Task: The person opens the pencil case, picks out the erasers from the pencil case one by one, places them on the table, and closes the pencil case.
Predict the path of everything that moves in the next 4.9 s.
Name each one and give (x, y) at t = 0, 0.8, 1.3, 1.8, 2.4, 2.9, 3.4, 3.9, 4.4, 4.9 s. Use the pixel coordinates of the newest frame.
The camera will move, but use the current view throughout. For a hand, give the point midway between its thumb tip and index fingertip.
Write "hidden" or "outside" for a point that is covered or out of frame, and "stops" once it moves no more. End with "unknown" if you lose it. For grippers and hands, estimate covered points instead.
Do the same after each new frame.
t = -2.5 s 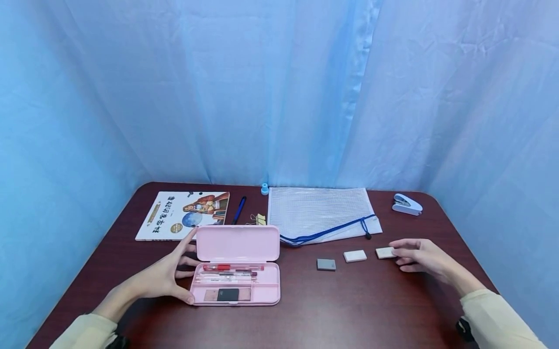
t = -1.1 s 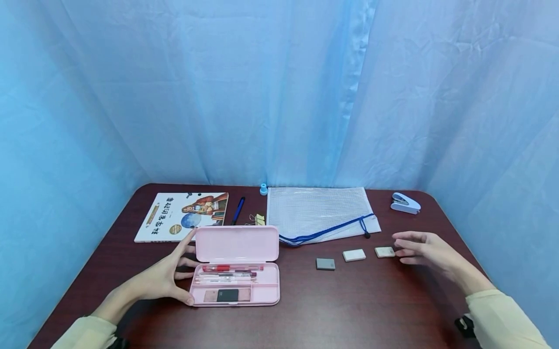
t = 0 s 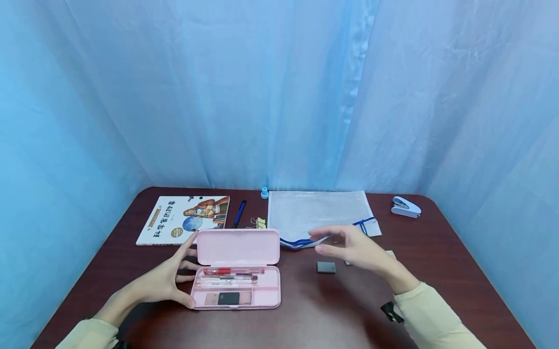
right hand: (316, 242) (253, 268) (240, 283) (240, 289) (238, 295) (237, 296) (235, 296) (236, 298) (236, 295) (247, 290)

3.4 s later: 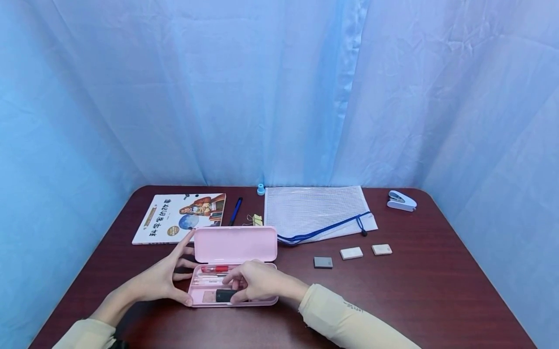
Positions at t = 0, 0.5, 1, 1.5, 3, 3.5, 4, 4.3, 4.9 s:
black eraser: (225, 296) (225, 296) (225, 295) (234, 290) (351, 253) (385, 262) (391, 269) stops
right hand: (233, 294) (233, 295) (233, 293) (244, 287) (362, 249) (395, 257) (398, 261) stops

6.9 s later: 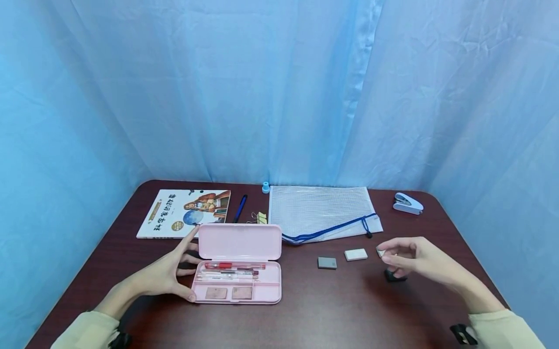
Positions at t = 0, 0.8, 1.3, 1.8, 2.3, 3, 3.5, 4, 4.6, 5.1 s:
right hand: (384, 252) (317, 252) (279, 272) (257, 291) (251, 293) (249, 288) (251, 292) (249, 294) (248, 291) (248, 288)

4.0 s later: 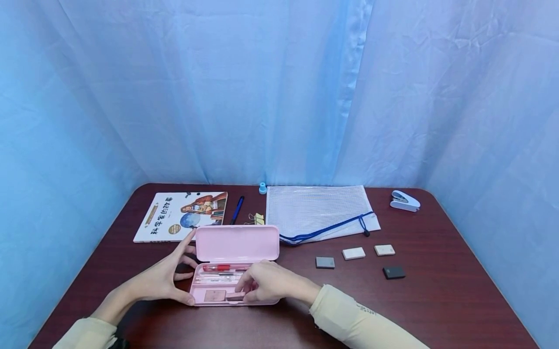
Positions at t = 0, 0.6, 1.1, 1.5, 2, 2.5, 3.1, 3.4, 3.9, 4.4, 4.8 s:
pink eraser: (236, 297) (234, 297) (236, 293) (247, 286) (290, 263) (341, 262) (362, 279) stops
right hand: (247, 296) (246, 293) (246, 289) (257, 280) (298, 259) (349, 258) (369, 273) (370, 274) (370, 272) (371, 269) (370, 265)

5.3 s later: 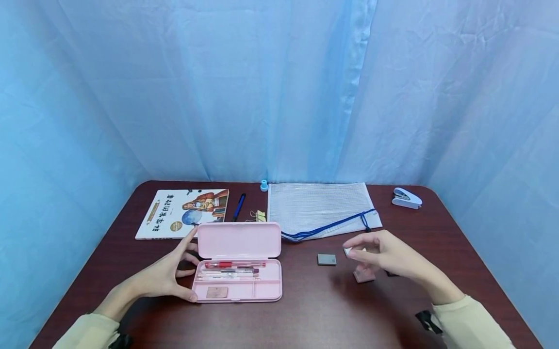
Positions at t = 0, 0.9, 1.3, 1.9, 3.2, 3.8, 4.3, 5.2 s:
right hand: (350, 251) (281, 252) (262, 263) (230, 286) (230, 288) (228, 288) (227, 289) (224, 294)

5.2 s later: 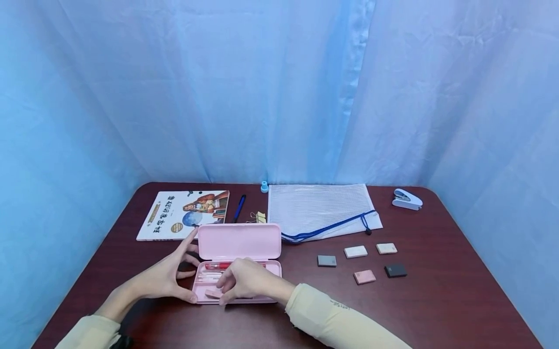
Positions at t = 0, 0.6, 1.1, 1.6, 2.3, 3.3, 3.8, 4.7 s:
pink eraser: (215, 294) (216, 294) (225, 290) (264, 271) (316, 276) (327, 278) stops
right hand: (224, 295) (225, 293) (233, 286) (272, 267) (322, 270) (334, 270) (338, 268) (319, 233)

